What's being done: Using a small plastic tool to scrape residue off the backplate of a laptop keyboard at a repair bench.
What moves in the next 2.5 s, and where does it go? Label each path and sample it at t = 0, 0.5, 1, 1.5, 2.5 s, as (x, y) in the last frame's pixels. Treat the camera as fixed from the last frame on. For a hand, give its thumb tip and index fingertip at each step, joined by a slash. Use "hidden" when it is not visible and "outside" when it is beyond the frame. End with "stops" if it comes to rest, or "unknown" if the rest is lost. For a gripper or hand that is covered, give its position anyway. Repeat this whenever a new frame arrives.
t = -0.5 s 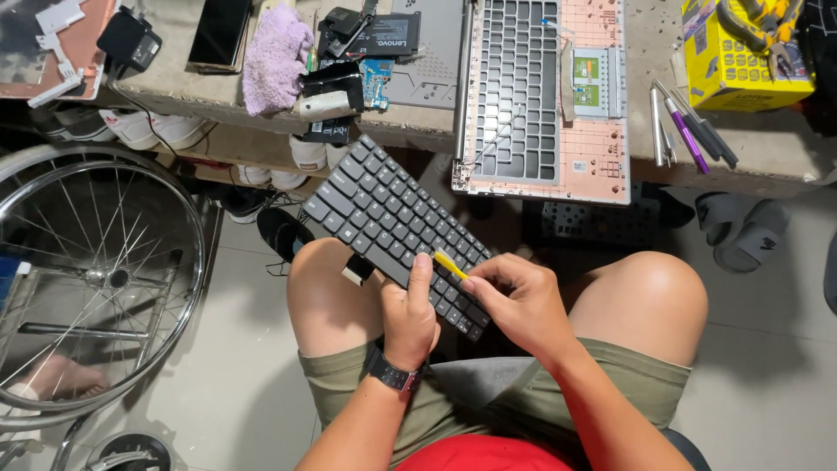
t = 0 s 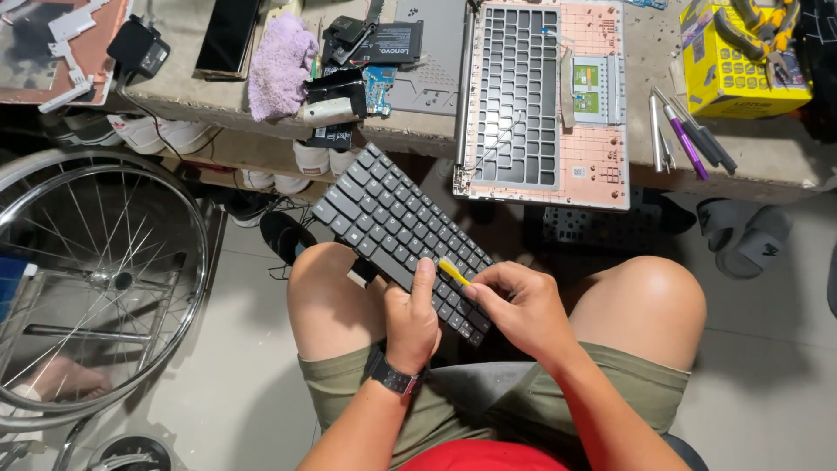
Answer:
black laptop keyboard: (405, 235) (412, 238) (413, 240) (422, 242) (442, 255)
small yellow plastic tool: (456, 273) (448, 260) (443, 255) (451, 264) (462, 268)
left hand: (425, 270)/(429, 269) (437, 263)/(434, 250) (434, 264)/(435, 252) (440, 269)/(440, 263) (441, 277)/(446, 265)
right hand: (473, 288)/(470, 286) (461, 271)/(461, 271) (458, 270)/(458, 270) (466, 282)/(465, 281) (466, 273)/(461, 272)

